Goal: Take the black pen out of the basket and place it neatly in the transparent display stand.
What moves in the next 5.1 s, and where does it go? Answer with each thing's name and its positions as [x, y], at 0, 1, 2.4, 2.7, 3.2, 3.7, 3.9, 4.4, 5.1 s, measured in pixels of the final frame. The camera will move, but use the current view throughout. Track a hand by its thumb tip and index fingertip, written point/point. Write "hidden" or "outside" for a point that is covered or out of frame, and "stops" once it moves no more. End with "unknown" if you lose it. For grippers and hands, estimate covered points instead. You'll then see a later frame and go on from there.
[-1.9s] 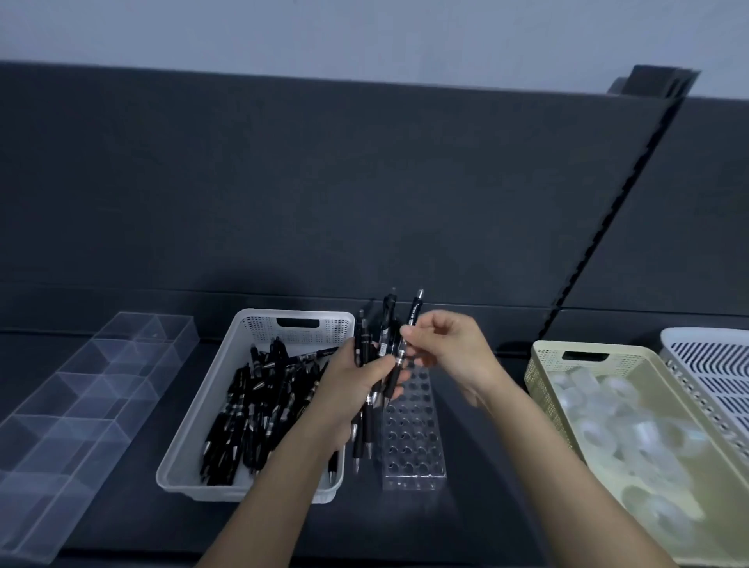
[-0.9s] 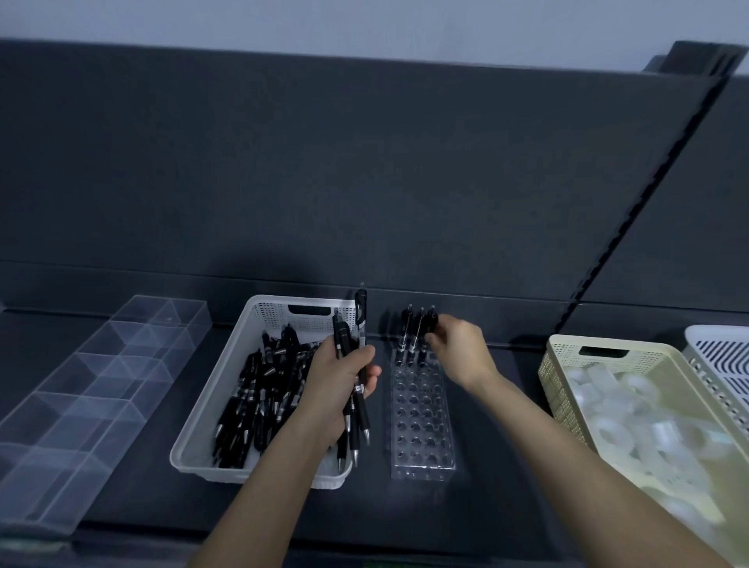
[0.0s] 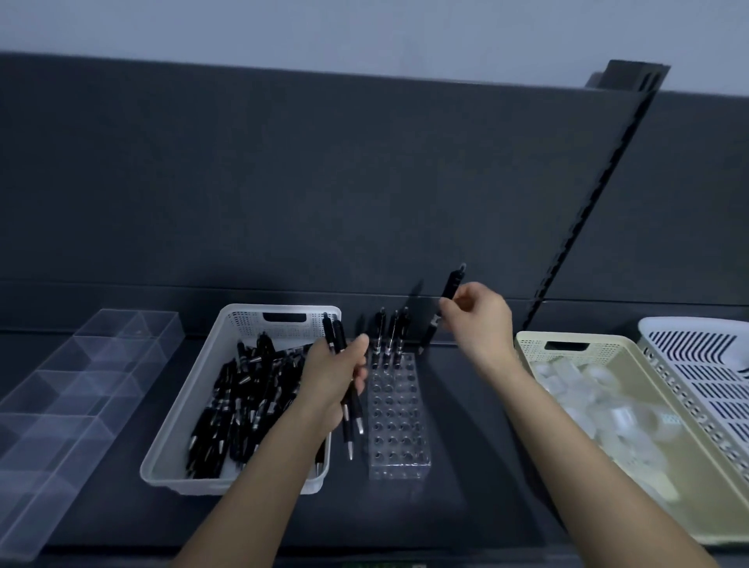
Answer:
bunch of black pens: [343, 381] [334, 380] [318, 362] [319, 362] hidden hidden hidden hidden hidden
black pen: [441, 309] [412, 338] hidden hidden hidden hidden hidden hidden hidden
black pen: hidden hidden hidden hidden [366, 355] [400, 333] [391, 339] hidden hidden
black pen: hidden hidden hidden hidden [345, 356] [329, 358] [332, 354] [348, 354] [415, 327]
left hand: [367, 338]/[359, 346] [351, 349]/[351, 346] [336, 339]/[336, 334] [330, 331]/[332, 329] [367, 340]/[380, 331] [340, 348]/[345, 336] [342, 342]/[351, 331] [362, 350]/[358, 341] [302, 364]/[281, 339]
right hand: [442, 299]/[450, 309] [414, 334]/[420, 337] [379, 332]/[389, 331] [376, 334]/[385, 330] [371, 326]/[372, 335] [409, 312]/[406, 309] [398, 324]/[395, 324] [402, 330]/[402, 318] [421, 312]/[424, 315]

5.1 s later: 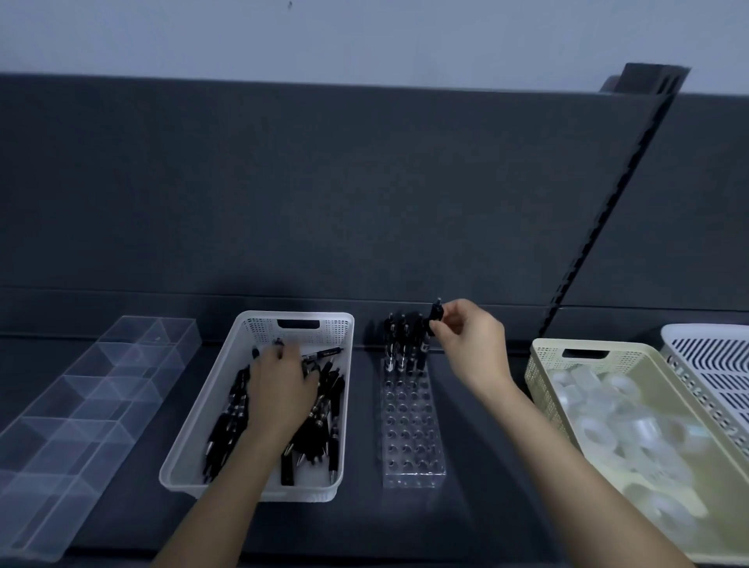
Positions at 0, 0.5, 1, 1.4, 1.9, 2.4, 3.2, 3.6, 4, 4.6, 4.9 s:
black pen: [428, 335] [421, 349] hidden hidden hidden hidden hidden hidden hidden hidden hidden
bunch of black pens: [287, 386] [282, 385] [282, 389] [282, 382] [267, 378] [287, 369] [329, 370] [338, 375] [331, 369] [312, 372] [321, 370]
black pen: hidden hidden hidden hidden hidden [311, 352] [441, 340] [428, 349] hidden hidden hidden
black pen: hidden hidden hidden hidden hidden hidden hidden hidden hidden [416, 309] [411, 355]
left hand: [316, 371]/[295, 346] [318, 395]/[275, 359] [317, 407]/[275, 362] [294, 394]/[257, 347] [286, 357]/[289, 360] [304, 349]/[306, 337] [334, 348]/[340, 345] [345, 350]/[349, 346] [340, 342]/[344, 339] [333, 348]/[337, 341] [336, 348]/[345, 347]
right hand: [434, 320]/[438, 322] [420, 344]/[422, 338] [407, 351]/[405, 343] [380, 372]/[369, 365] [303, 368]/[298, 373] [306, 333]/[309, 343] [443, 336]/[444, 338] [430, 351]/[431, 352] [418, 347]/[414, 351] [418, 310]/[398, 310] [408, 350]/[403, 350]

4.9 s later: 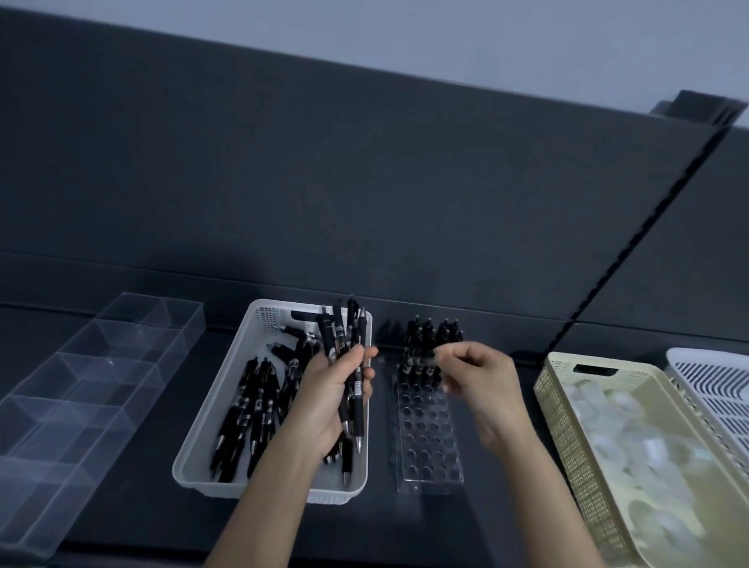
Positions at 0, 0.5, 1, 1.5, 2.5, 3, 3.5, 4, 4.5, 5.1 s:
bunch of black pens: [349, 369] [338, 373] [338, 381] [347, 367] [334, 365] [342, 365] [375, 361] [342, 347] [350, 344] [343, 355]
black pen: [442, 361] [434, 347] [413, 363] hidden hidden hidden hidden hidden hidden hidden
black pen: hidden hidden hidden [375, 400] [422, 367] [421, 368] hidden hidden hidden hidden
black pen: hidden hidden hidden hidden hidden hidden [416, 364] [400, 390] [459, 390] [440, 365]
left hand: [364, 347]/[370, 347] [357, 358]/[365, 351] [355, 363]/[361, 360] [372, 360]/[368, 356] [356, 360]/[358, 358] [364, 360]/[366, 355] [394, 374]/[399, 360] [365, 354]/[366, 346] [374, 345]/[374, 345] [367, 353]/[369, 349]
right hand: [438, 355]/[435, 355] [430, 338]/[444, 348] [406, 357]/[432, 379] [363, 396]/[377, 395] [420, 375]/[426, 385] [420, 378]/[434, 390] [426, 338]/[431, 352] [422, 396]/[417, 397] [455, 398]/[460, 406] [439, 374]/[443, 388]

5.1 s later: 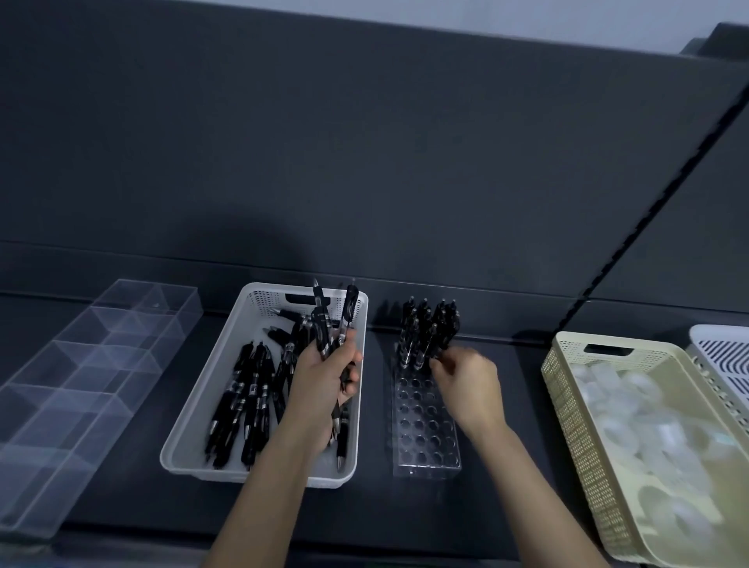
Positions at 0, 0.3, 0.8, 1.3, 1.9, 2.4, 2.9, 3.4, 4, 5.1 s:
bunch of black pens: [332, 340] [338, 340] [356, 338] [351, 336] [349, 335] [365, 341] hidden hidden hidden hidden
black pen: hidden hidden [389, 328] [467, 341] [453, 348] hidden hidden hidden hidden hidden
black pen: hidden hidden hidden hidden hidden [391, 328] [405, 345] [417, 356] [411, 360] hidden
black pen: hidden hidden hidden hidden hidden hidden [318, 339] [337, 339] [348, 338] [415, 346]
left hand: [357, 337]/[359, 333] [361, 339]/[364, 335] [376, 347]/[385, 338] [374, 345]/[383, 341] [365, 342]/[369, 352] [380, 345]/[392, 336] [336, 321]/[348, 338] [338, 343]/[353, 343] [348, 350]/[359, 353] [399, 370]/[393, 359]
right hand: [437, 357]/[441, 371] [432, 362]/[437, 371] [415, 348]/[415, 359] [482, 326]/[477, 332] [455, 348]/[459, 361] [454, 339]/[446, 326] [423, 360]/[420, 351] [419, 357]/[428, 378] [412, 369]/[426, 394] [410, 344]/[419, 359]

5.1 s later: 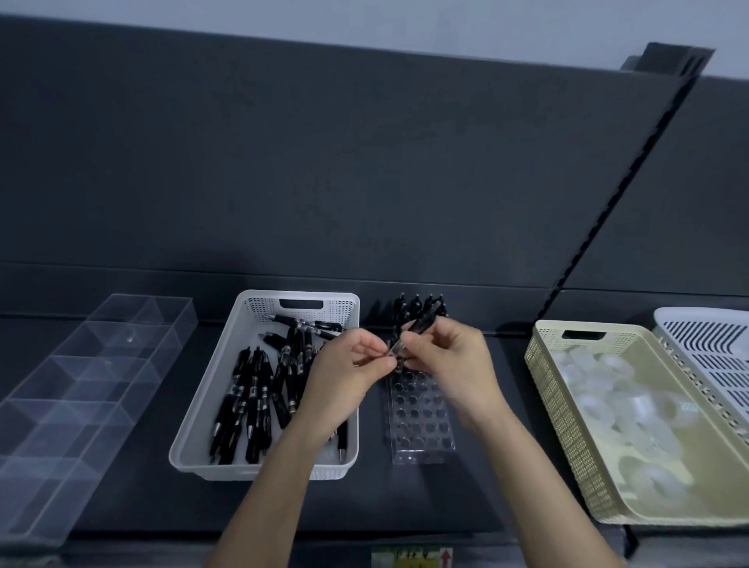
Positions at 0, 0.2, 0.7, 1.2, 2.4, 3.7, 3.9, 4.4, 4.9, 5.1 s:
black pen: [407, 336] [444, 328] [425, 339] [415, 356] hidden hidden hidden hidden hidden hidden
bunch of black pens: [248, 398] [248, 398] [258, 390] [259, 386] [274, 345] [328, 364] [328, 366] [342, 355] [367, 344] [365, 349]
black pen: hidden hidden hidden hidden hidden [446, 339] [432, 354] [428, 355] hidden hidden
black pen: hidden hidden hidden hidden hidden hidden hidden hidden [381, 343] [399, 333]
left hand: [394, 360]/[387, 350] [347, 359]/[346, 351] [315, 396]/[287, 360] [311, 396]/[289, 358] [277, 352]/[270, 352] [343, 345]/[346, 344] [337, 344]/[338, 340] [354, 348]/[359, 340] [382, 338]/[382, 325] [384, 341]/[382, 330]
right hand: [403, 335]/[412, 348] [442, 319]/[446, 322] [427, 330]/[439, 341] [418, 353]/[432, 368] [352, 359]/[339, 360] [444, 341]/[451, 360] [429, 354]/[439, 369] [428, 354]/[441, 371] [379, 379]/[386, 381] [420, 367]/[421, 366]

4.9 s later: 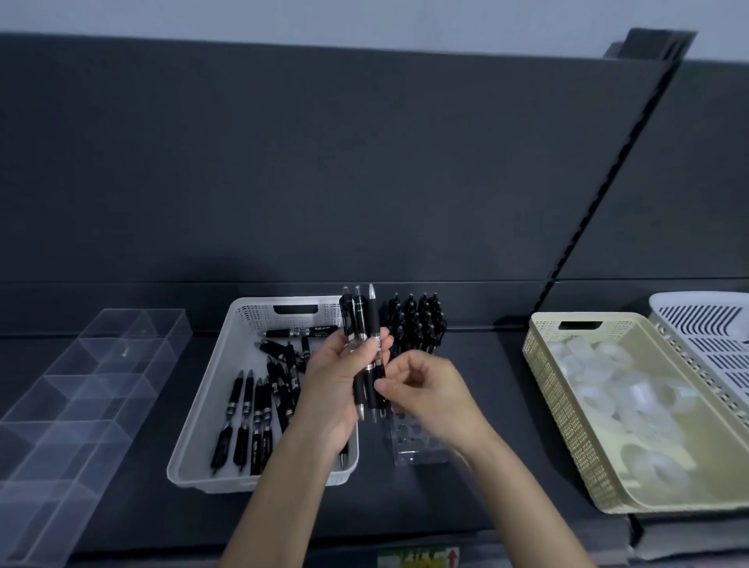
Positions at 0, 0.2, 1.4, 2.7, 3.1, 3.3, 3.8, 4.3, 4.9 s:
bunch of black pens: [360, 349] [358, 354] [367, 342] [358, 348] [383, 356] hidden hidden hidden hidden
black pen: [376, 345] [393, 335] [460, 336] hidden hidden hidden hidden hidden hidden
black pen: hidden hidden hidden hidden [403, 346] [422, 339] [408, 350] [401, 359] hidden
black pen: hidden hidden hidden hidden hidden [337, 347] [332, 351] [339, 350] [423, 345]
left hand: [377, 341]/[377, 327] [379, 344]/[377, 333] [388, 336]/[387, 351] [370, 352]/[376, 347] [394, 370]/[406, 359] [349, 348]/[358, 350] [332, 361]/[346, 362] [337, 363]/[350, 365] [363, 368]/[376, 357]
right hand: [376, 382]/[383, 384] [416, 368]/[417, 367] [481, 328]/[492, 329] [439, 354]/[450, 355] [400, 340]/[416, 357] [420, 329]/[427, 342] [406, 344]/[427, 365] [395, 364]/[419, 384] [424, 340]/[435, 358]

